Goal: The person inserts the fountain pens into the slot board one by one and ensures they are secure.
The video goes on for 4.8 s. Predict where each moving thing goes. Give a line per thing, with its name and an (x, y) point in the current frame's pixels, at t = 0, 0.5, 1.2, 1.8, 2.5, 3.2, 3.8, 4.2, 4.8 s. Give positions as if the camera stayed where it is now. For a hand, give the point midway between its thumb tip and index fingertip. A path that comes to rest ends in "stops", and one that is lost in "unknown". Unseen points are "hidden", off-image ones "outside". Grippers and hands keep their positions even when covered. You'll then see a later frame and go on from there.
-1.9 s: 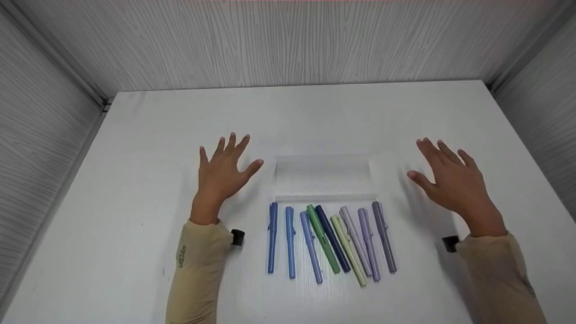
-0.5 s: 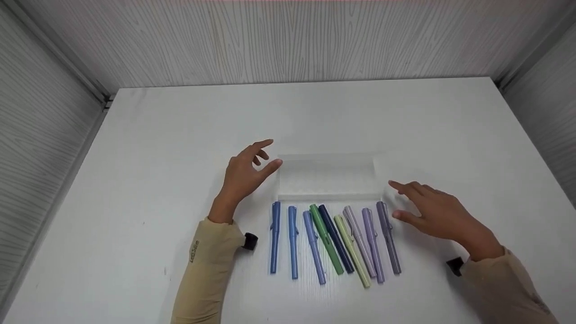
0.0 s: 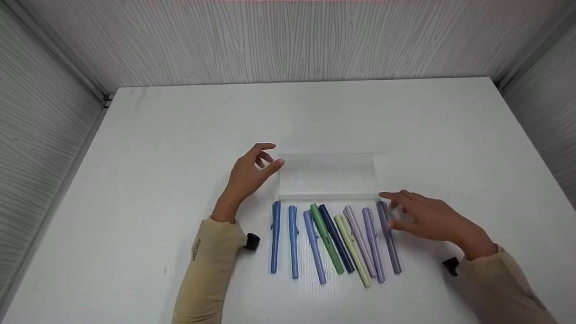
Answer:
dark purple fountain pen: (389, 238) (389, 238) (387, 237) (383, 236) (384, 235) (393, 227) (393, 218) (394, 207) (394, 187)
right hand: (380, 206) (382, 213) (382, 213) (379, 213) (384, 210) (386, 200) (390, 192) (393, 181) (396, 165)

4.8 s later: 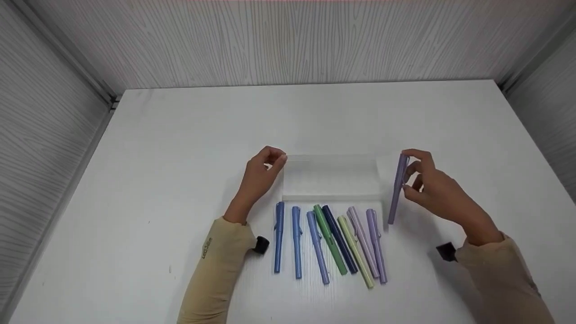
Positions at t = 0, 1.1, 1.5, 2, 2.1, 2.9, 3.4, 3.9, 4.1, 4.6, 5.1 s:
dark purple fountain pen: (397, 189) (394, 162) (390, 160) (383, 163) stops
right hand: (399, 167) (400, 144) (394, 142) (385, 145) (383, 146) (380, 147) (379, 147) (377, 165) (376, 172) (372, 190) (371, 207)

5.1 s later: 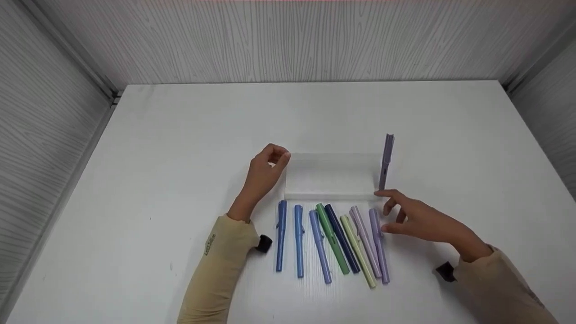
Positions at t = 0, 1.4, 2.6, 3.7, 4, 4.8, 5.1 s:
lavender fountain pen: (379, 246) (379, 246) (380, 242) (384, 230) (385, 226) (388, 209) (388, 201)
right hand: (374, 207) (373, 219) (375, 214) (377, 203) (380, 198) (387, 184) (386, 176)

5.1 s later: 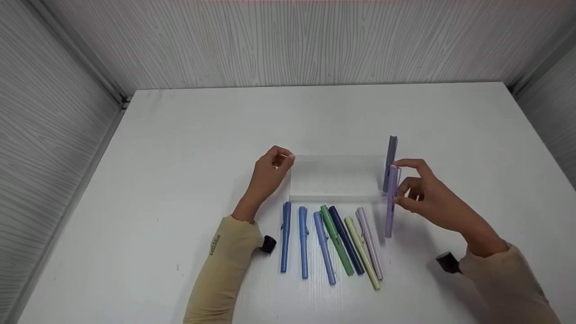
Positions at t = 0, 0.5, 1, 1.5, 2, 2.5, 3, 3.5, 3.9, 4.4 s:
lavender fountain pen: (392, 202) (391, 186) (390, 175) (385, 169) (385, 164) (384, 165) (382, 167) stops
right hand: (390, 177) (392, 165) (393, 156) (390, 151) (388, 148) (387, 148) (382, 152) stops

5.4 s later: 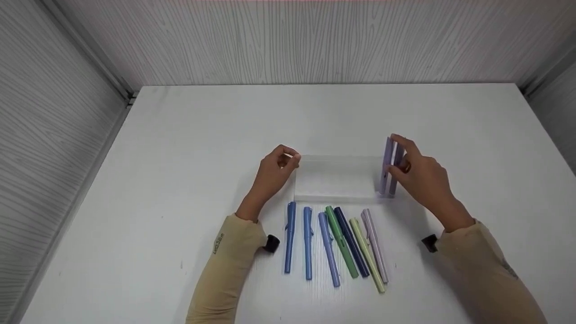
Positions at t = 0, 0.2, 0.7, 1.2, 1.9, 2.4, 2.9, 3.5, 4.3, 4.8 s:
pale lilac fountain pen: (375, 246) (375, 246) (375, 246) (375, 246) (375, 246) (377, 246) (377, 245) (378, 246) (381, 246) (386, 233)
right hand: (386, 149) (389, 149) (380, 163) (373, 180) (362, 207) (360, 214) (359, 217) (359, 219) (363, 220) (370, 207)

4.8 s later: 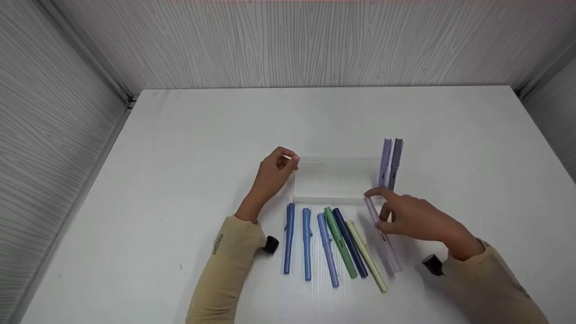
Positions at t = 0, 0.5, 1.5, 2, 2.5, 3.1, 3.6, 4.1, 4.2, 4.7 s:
pale lilac fountain pen: (383, 234) (384, 221) (382, 184) (379, 168) (376, 164) (375, 166) stops
right hand: (367, 208) (370, 195) (380, 161) (382, 147) (379, 144) (375, 148) stops

